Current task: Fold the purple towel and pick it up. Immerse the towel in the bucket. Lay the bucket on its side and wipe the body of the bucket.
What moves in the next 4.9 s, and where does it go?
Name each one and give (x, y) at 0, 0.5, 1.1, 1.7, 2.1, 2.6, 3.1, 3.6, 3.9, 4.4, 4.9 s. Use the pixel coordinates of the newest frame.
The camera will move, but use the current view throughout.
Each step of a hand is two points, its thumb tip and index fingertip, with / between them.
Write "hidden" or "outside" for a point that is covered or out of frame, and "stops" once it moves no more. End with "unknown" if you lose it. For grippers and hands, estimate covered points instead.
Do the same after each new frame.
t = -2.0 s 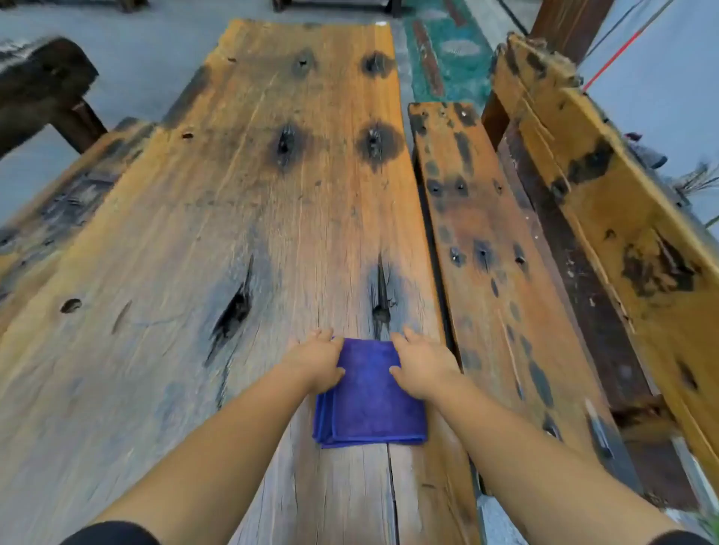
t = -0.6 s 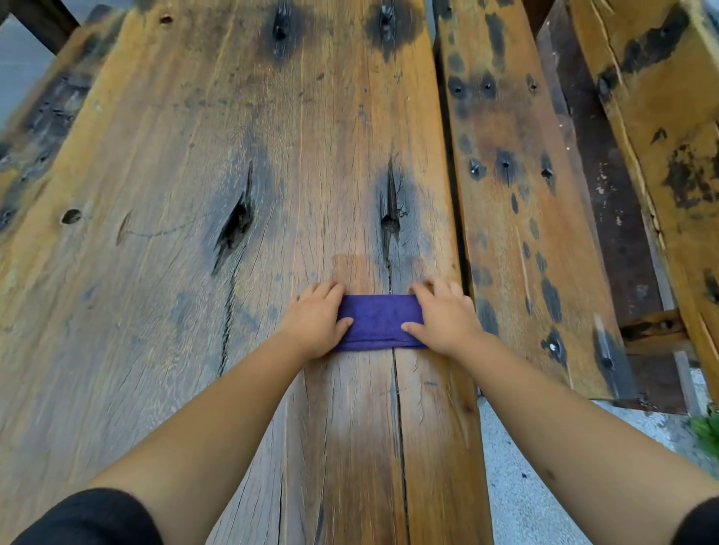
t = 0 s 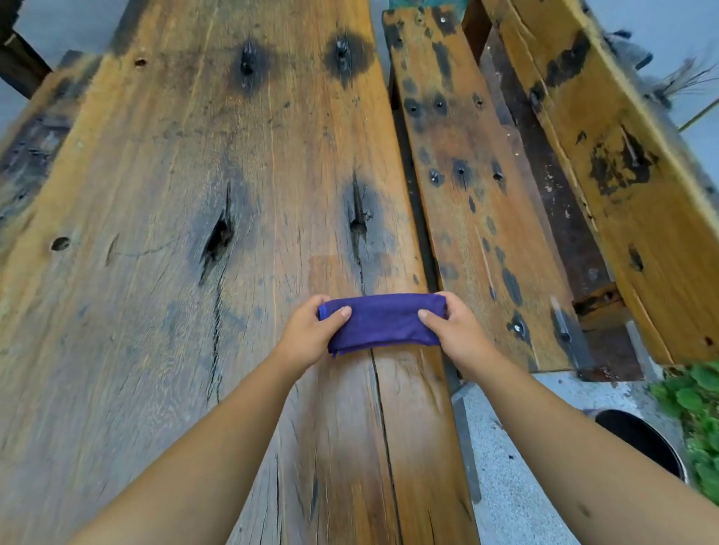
purple towel: (382, 321) (562, 481) outside outside outside (664, 481) (678, 471) (710, 497) outside outside (670, 443)
black bucket with a metal rim: (640, 447) (640, 447) (640, 447) (640, 447) (640, 447) (640, 447) (640, 447) (640, 447) (626, 443) (622, 451) (568, 443)
left hand: (346, 309)/(338, 317) (516, 455)/(518, 436) outside outside outside (643, 452)/(655, 450) (675, 464)/(692, 471) (656, 500)/(652, 473) (640, 483)/(645, 482) (616, 418)/(629, 418) (570, 405)/(566, 396)
right hand: (418, 311)/(420, 303) (632, 483)/(629, 478) outside outside outside (691, 495)/(672, 477) (668, 485)/(684, 458) (717, 494)/(714, 488) outside outside (675, 441)/(672, 436)

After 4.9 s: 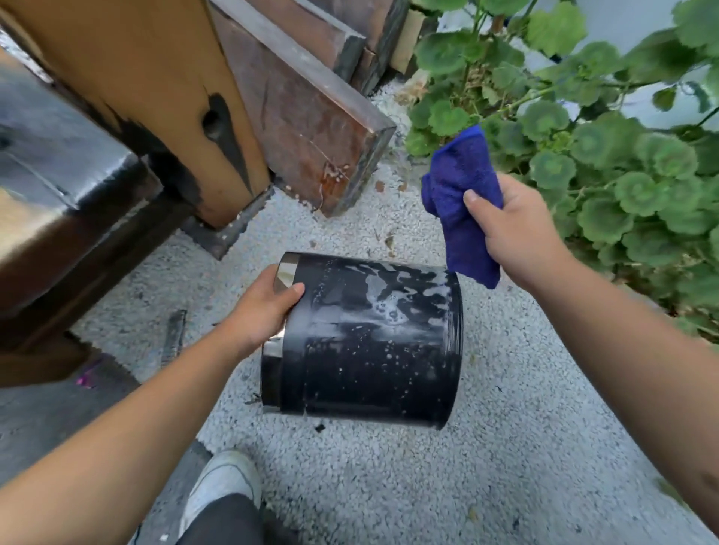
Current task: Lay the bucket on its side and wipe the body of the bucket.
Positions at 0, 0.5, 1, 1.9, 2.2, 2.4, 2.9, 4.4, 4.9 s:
purple towel: (463, 206) (351, 251) (340, 270) (460, 239) (414, 252) (420, 252) (433, 306) (428, 344) (486, 385)
left hand: (304, 283)/(300, 269) (325, 334)/(306, 283) (326, 320)/(288, 260) (335, 285)/(330, 251) (341, 282)/(343, 256) (341, 278)/(344, 255) (342, 277)/(344, 253) stops
right hand: (466, 195)/(457, 190) (358, 260)/(351, 254) (331, 295)/(314, 263) (472, 221)/(456, 221) (424, 257)/(420, 270) (428, 255)/(426, 272) (453, 308)/(450, 325) (463, 349)/(421, 350) (520, 359)/(498, 372)

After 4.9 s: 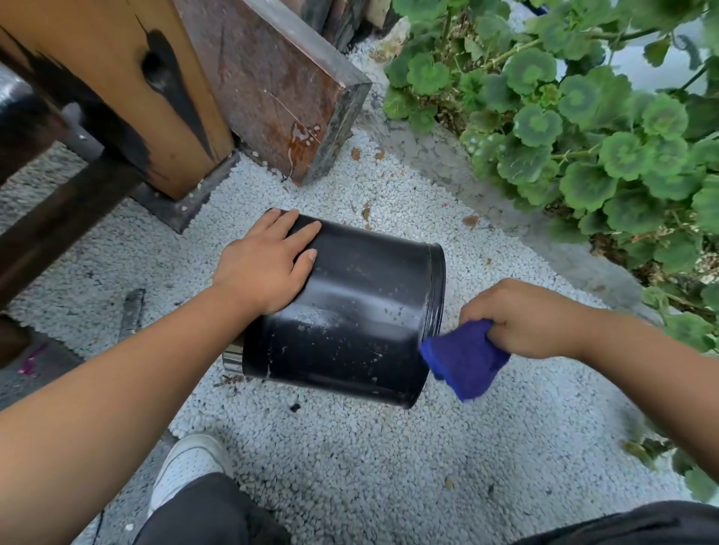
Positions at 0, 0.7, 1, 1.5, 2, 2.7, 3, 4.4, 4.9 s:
purple towel: (464, 357) (288, 309) (344, 330) (429, 340) (410, 310) (410, 244) (416, 226) (412, 253) (295, 181)
black bucket with a metal rim: (337, 309) (342, 309) (340, 308) (340, 309) (341, 317) (354, 342) (356, 330) (350, 320) (349, 310)
left hand: (311, 245)/(314, 216) (262, 270)/(273, 245) (258, 270)/(273, 244) (258, 265)/(273, 237) (265, 268)/(268, 240) (268, 307)/(270, 266) (272, 264)/(272, 240) (263, 271)/(251, 234) (289, 286)/(256, 237)
right hand: (498, 330)/(476, 343) (311, 325)/(262, 308) (384, 346)/(334, 340) (463, 331)/(423, 329) (447, 306)/(414, 295) (436, 257)/(438, 261) (440, 245)/(431, 237) (421, 268)/(418, 272) (307, 216)/(308, 219)

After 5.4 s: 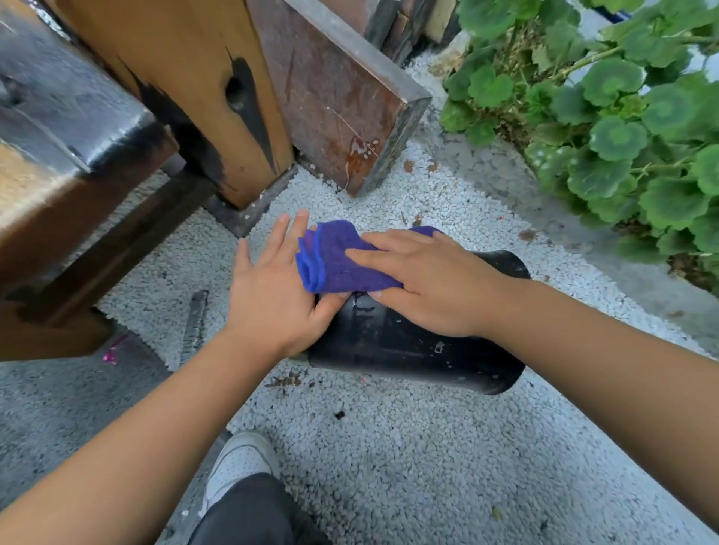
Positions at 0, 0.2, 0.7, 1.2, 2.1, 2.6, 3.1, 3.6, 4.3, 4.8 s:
purple towel: (343, 258) (388, 263) (471, 269) (495, 255) (439, 280) (589, 271) (353, 254) (419, 237) (493, 210) (486, 210)
black bucket with a metal rim: (407, 320) (408, 318) (412, 316) (413, 308) (410, 305) (415, 300) (413, 289) (413, 281) (407, 280) (416, 305)
left hand: (353, 278)/(324, 227) (345, 276)/(313, 227) (347, 267)/(324, 217) (347, 277)/(342, 239) (355, 275)/(342, 235) (355, 267)/(346, 229) (352, 288)/(350, 235) (366, 275)/(340, 214) (364, 253)/(342, 205) (355, 236)/(341, 231)
right hand: (371, 286)/(347, 245) (414, 289)/(389, 249) (496, 287)/(475, 260) (516, 268)/(494, 258) (471, 307)/(435, 274) (608, 254)/(599, 275) (328, 289)/(332, 234) (408, 268)/(417, 222) (502, 225)/(500, 215) (486, 203)/(509, 227)

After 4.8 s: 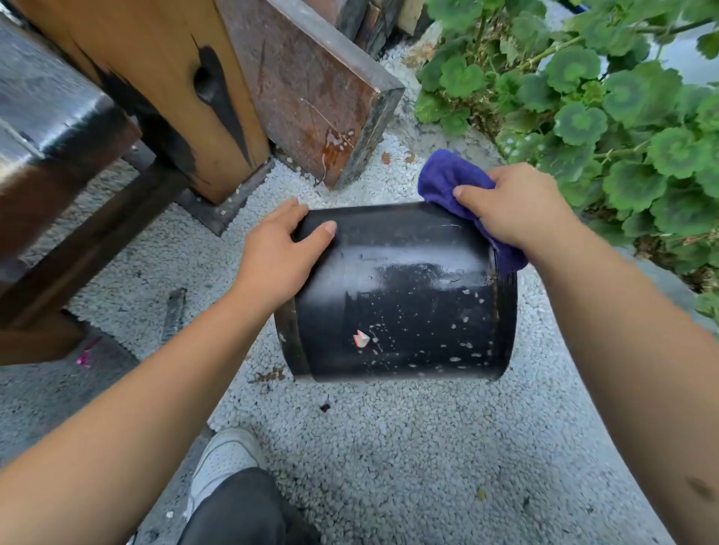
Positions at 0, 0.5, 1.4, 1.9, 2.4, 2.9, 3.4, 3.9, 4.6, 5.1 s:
purple towel: (461, 197) (464, 226) (376, 234) (473, 229) (339, 239) (409, 254) (565, 278) (332, 212) (537, 271) (432, 243)
black bucket with a metal rim: (395, 292) (394, 317) (393, 303) (392, 303) (394, 300) (393, 294) stops
left hand: (332, 225)/(318, 222) (336, 269)/(321, 234) (347, 293)/(315, 224) (340, 274)/(315, 223) (320, 280)/(319, 250) (325, 275)/(313, 236) (325, 272)/(311, 235) (343, 280)/(324, 242) (348, 281)/(320, 240) (347, 280)/(319, 239)
right hand: (460, 189)/(483, 212) (484, 230)/(488, 241) (388, 256)/(391, 225) (494, 237)/(495, 223) (346, 261)/(361, 217) (410, 289)/(420, 259) (576, 266)/(574, 263) (360, 231)/(346, 203) (542, 256)/(533, 256) (428, 222)/(420, 223)

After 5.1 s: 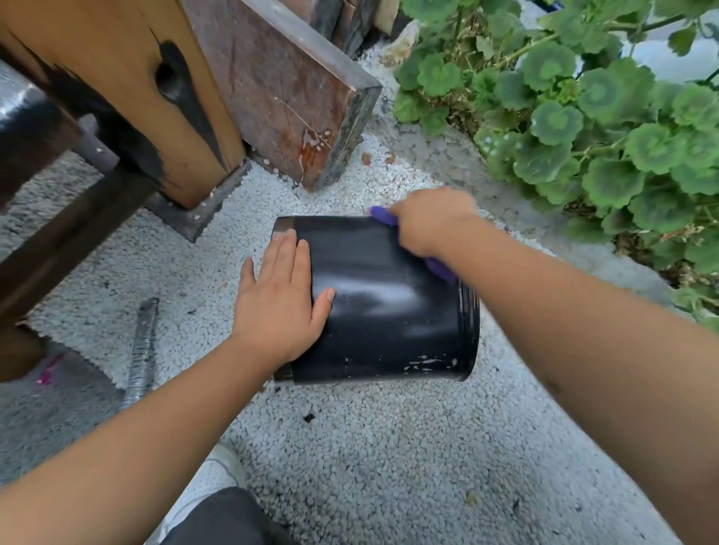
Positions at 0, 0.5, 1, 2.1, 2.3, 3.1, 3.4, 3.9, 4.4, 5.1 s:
purple towel: (413, 245) (527, 355) (535, 298) (521, 242) (499, 252) (325, 193) (272, 223) (524, 246) (303, 243) (544, 269)
black bucket with a metal rim: (374, 299) (374, 301) (382, 303) (373, 294) (366, 300) (362, 289) (368, 283) (369, 290) (370, 285) (367, 278)
left hand: (327, 285)/(296, 243) (307, 331)/(272, 269) (311, 282)/(282, 234) (255, 210)/(266, 214) (242, 217)/(256, 204) (320, 286)/(266, 212) (333, 294)/(283, 239) (329, 299)/(277, 244) (298, 244)/(280, 247) (290, 235)/(273, 228)
right hand: (409, 224)/(401, 224) (494, 333)/(468, 319) (497, 272)/(490, 279) (505, 198)/(469, 214) (491, 210)/(454, 228) (304, 151)/(298, 129) (281, 228)/(286, 226) (509, 221)/(513, 228) (323, 270)/(327, 234) (540, 232)/(528, 218)

